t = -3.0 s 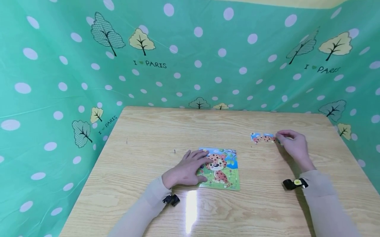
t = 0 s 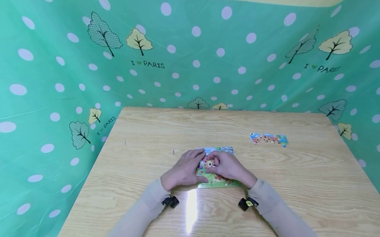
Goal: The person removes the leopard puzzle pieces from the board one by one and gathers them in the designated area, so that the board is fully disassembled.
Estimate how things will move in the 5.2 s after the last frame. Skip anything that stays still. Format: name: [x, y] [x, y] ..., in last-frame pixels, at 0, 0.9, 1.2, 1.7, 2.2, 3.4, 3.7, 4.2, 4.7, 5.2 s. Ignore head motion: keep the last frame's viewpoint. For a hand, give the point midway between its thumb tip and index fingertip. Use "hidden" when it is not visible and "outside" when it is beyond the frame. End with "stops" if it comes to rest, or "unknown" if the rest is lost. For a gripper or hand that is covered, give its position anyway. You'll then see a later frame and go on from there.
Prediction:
puzzle piece with leopard cheek and eye: [207, 164] [205, 164] [205, 164] [205, 164] [205, 163] [212, 161] [218, 159] [231, 155] [244, 153] [255, 152]
right hand: [204, 168] [205, 165] [206, 164] [206, 165] [207, 164] [213, 158] [220, 155] [235, 152] [247, 148] [257, 147]

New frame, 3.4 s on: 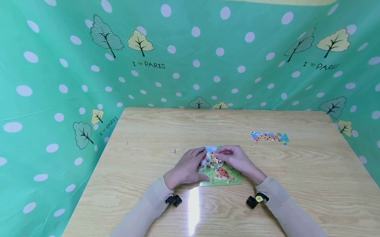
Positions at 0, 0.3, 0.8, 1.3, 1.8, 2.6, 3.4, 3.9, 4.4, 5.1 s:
puzzle piece with leopard cheek and eye: [213, 159] [219, 157] [232, 154] [244, 151] [255, 150] [258, 148] stops
right hand: [213, 156] [221, 153] [235, 150] [247, 147] [257, 146] [262, 145] [260, 146] [258, 145] [246, 149] [226, 156]

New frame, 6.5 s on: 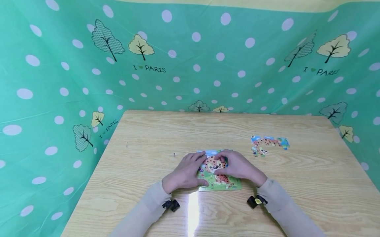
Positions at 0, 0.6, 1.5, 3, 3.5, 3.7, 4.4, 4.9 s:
puzzle piece with leopard nose: [217, 167] [217, 166] [218, 166] [231, 160] [241, 158] [245, 158] [263, 154] [272, 154]
right hand: [213, 168] [213, 167] [214, 171] [232, 156] [243, 153] [247, 153] [266, 148] [277, 148]

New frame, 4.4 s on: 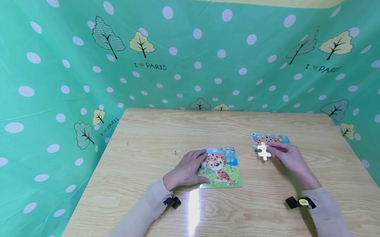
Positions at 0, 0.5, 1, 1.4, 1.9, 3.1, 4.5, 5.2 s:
puzzle piece with leopard nose: [264, 151] [273, 151] [273, 150] [269, 153] [272, 152] [271, 150] hidden [272, 150]
right hand: [267, 146] [277, 146] [278, 146] [274, 148] [277, 149] [277, 148] [259, 148] [236, 162]

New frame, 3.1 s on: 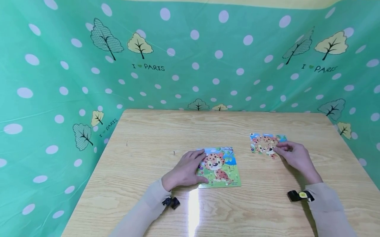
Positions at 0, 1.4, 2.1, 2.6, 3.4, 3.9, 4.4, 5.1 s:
right hand: [275, 148] [257, 148] [234, 162] [228, 168] [227, 172] [229, 173] [229, 172] [225, 168]

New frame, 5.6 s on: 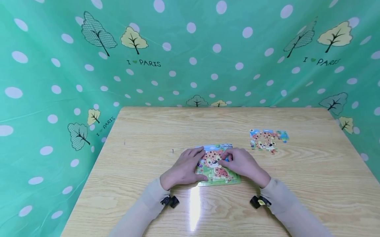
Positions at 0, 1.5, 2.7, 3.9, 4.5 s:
green and blue edge puzzle piece: [227, 159] [227, 157] [221, 153] stops
right hand: [219, 164] [219, 161] [213, 156] [212, 160] [217, 154]

